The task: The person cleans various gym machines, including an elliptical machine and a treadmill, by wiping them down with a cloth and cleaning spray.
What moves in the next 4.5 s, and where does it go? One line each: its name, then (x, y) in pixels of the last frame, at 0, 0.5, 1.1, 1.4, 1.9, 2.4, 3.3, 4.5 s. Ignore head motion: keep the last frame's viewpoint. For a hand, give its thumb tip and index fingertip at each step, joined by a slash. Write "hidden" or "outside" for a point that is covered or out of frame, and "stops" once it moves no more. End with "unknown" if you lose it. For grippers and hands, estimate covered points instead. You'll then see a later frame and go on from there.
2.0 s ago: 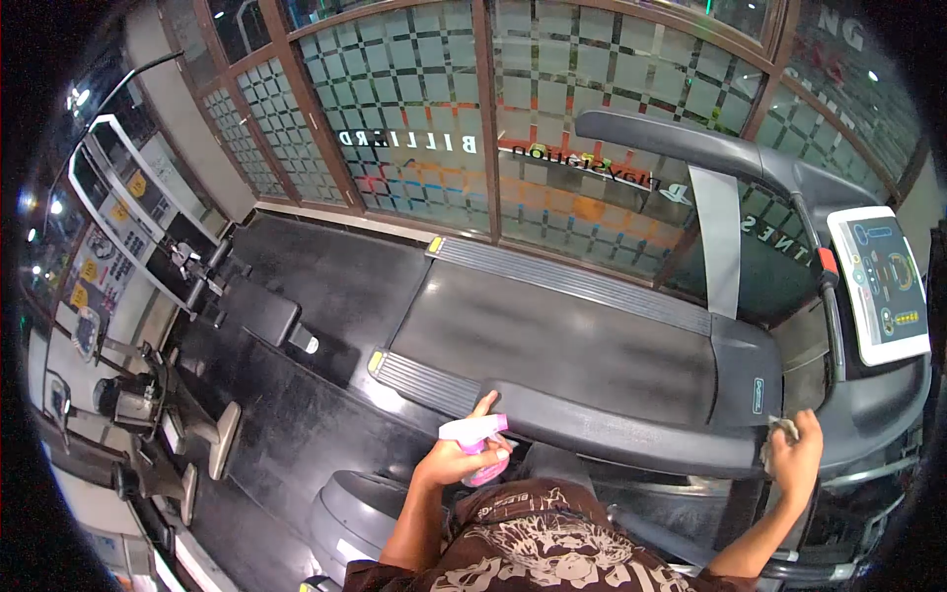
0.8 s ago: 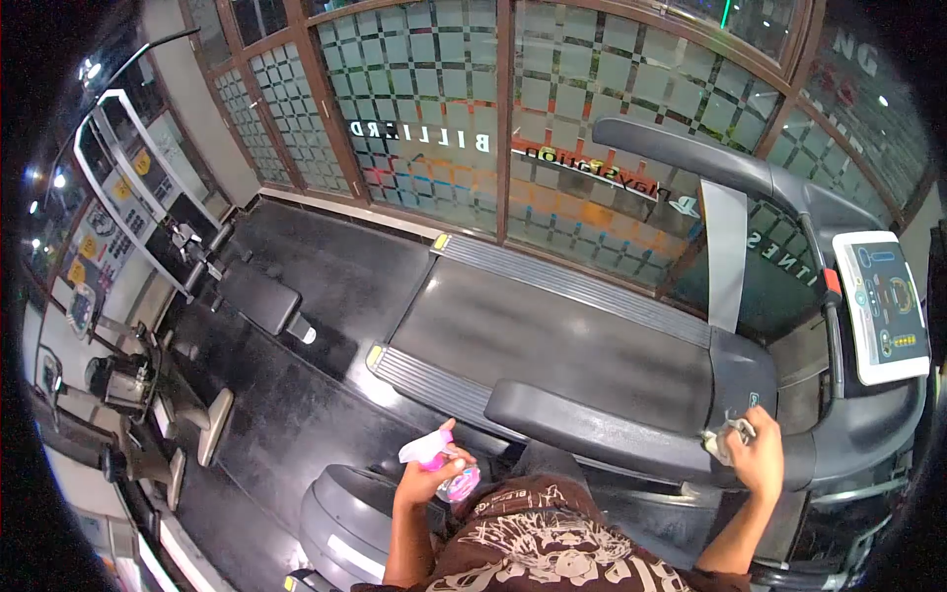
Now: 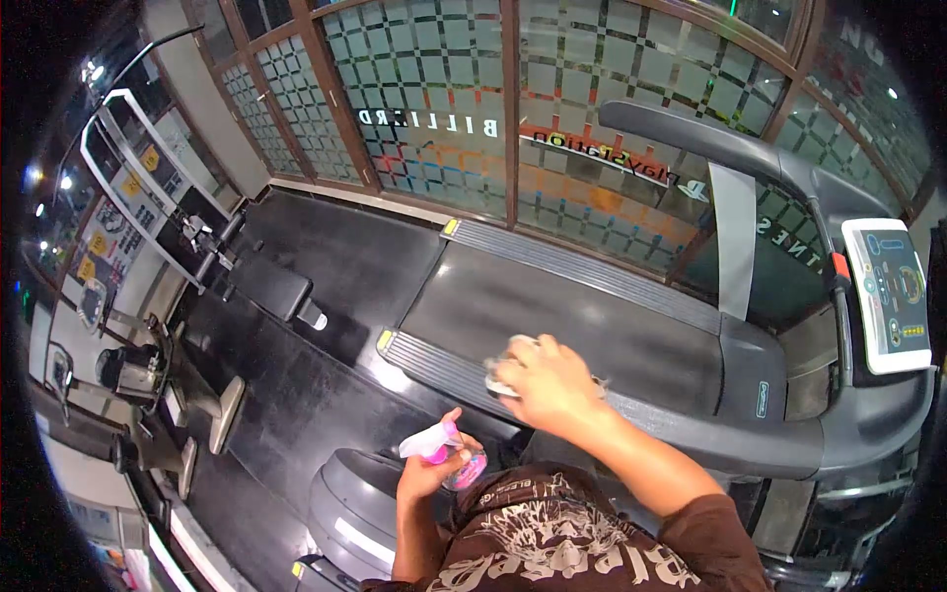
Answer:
pink spray bottle with white nozzle: (448, 453) (432, 449) (436, 460) (416, 468) (420, 462) (455, 440) (493, 418) (507, 431)
beige cleaning cloth: (511, 379) (623, 418) (536, 393) (578, 403) (574, 393) (505, 369) (551, 375) (650, 436)
left hand: (469, 457)/(456, 412) (453, 451)/(441, 414) (457, 462)/(447, 428) (438, 465)/(425, 429) (444, 463)/(432, 428) (481, 445)/(460, 387) (516, 427)/(519, 393) (530, 441)/(526, 387)
right hand: (507, 396)/(502, 372) (618, 432)/(628, 414) (496, 432)/(502, 415) (546, 465)/(555, 456) (585, 452)/(585, 440) (535, 413)/(508, 379) (532, 413)/(526, 393) (652, 457)/(657, 431)

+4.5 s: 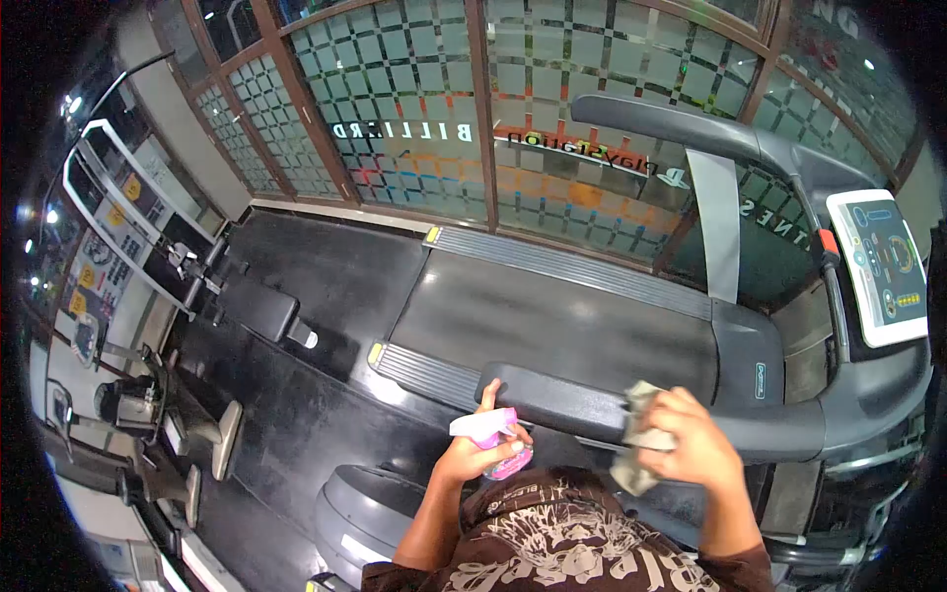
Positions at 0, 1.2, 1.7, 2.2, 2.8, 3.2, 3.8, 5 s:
pink spray bottle with white nozzle: (496, 440) (413, 478) (458, 482) (495, 507) (577, 494) (629, 473) (636, 460) (465, 492)
beige cleaning cloth: (641, 435) (542, 403) (483, 391) (518, 405) (656, 429) (755, 433) (854, 408) (558, 368)
left hand: (520, 448)/(512, 393) (428, 478)/(396, 427) (481, 486)/(471, 472) (523, 508)/(485, 450) (606, 498)/(582, 436) (653, 481)/(644, 414) (651, 473)/(651, 407) (494, 497)/(476, 447)
right hand: (644, 456)/(648, 429) (547, 413)/(544, 393) (470, 390)/(460, 374) (520, 406)/(509, 397) (676, 444)/(652, 430) (771, 450)/(751, 441) (843, 408)/(844, 397) (507, 361)/(509, 351)

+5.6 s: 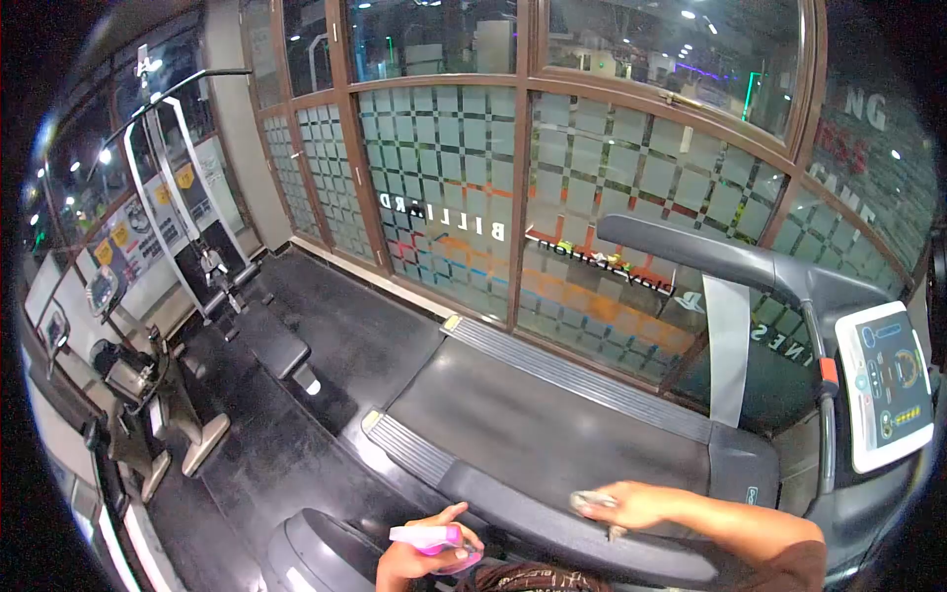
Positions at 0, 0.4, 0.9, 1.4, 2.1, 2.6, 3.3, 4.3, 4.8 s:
pink spray bottle with white nozzle: (440, 545) (448, 546) (425, 568) (476, 552) (396, 555) (428, 527) (435, 506) (500, 562) (586, 584)
beige cleaning cloth: (595, 509) (702, 544) (552, 494) (653, 527) (565, 507) (507, 477) (590, 523) (647, 530) (813, 535)
left hand: (464, 561)/(469, 514) (472, 555)/(470, 510) (444, 578)/(431, 532) (502, 566)/(510, 520) (419, 570)/(406, 516) (451, 541)/(463, 516) (447, 519)/(476, 484) (522, 578)/(543, 534) outside/(618, 553)
right hand: (579, 511)/(579, 509) (679, 543)/(683, 537) (513, 483)/(513, 471) (636, 528)/(642, 529) (524, 490)/(528, 484) (493, 474)/(500, 472) (550, 503)/(562, 498) (632, 534)/(640, 531) (809, 537)/(814, 529)

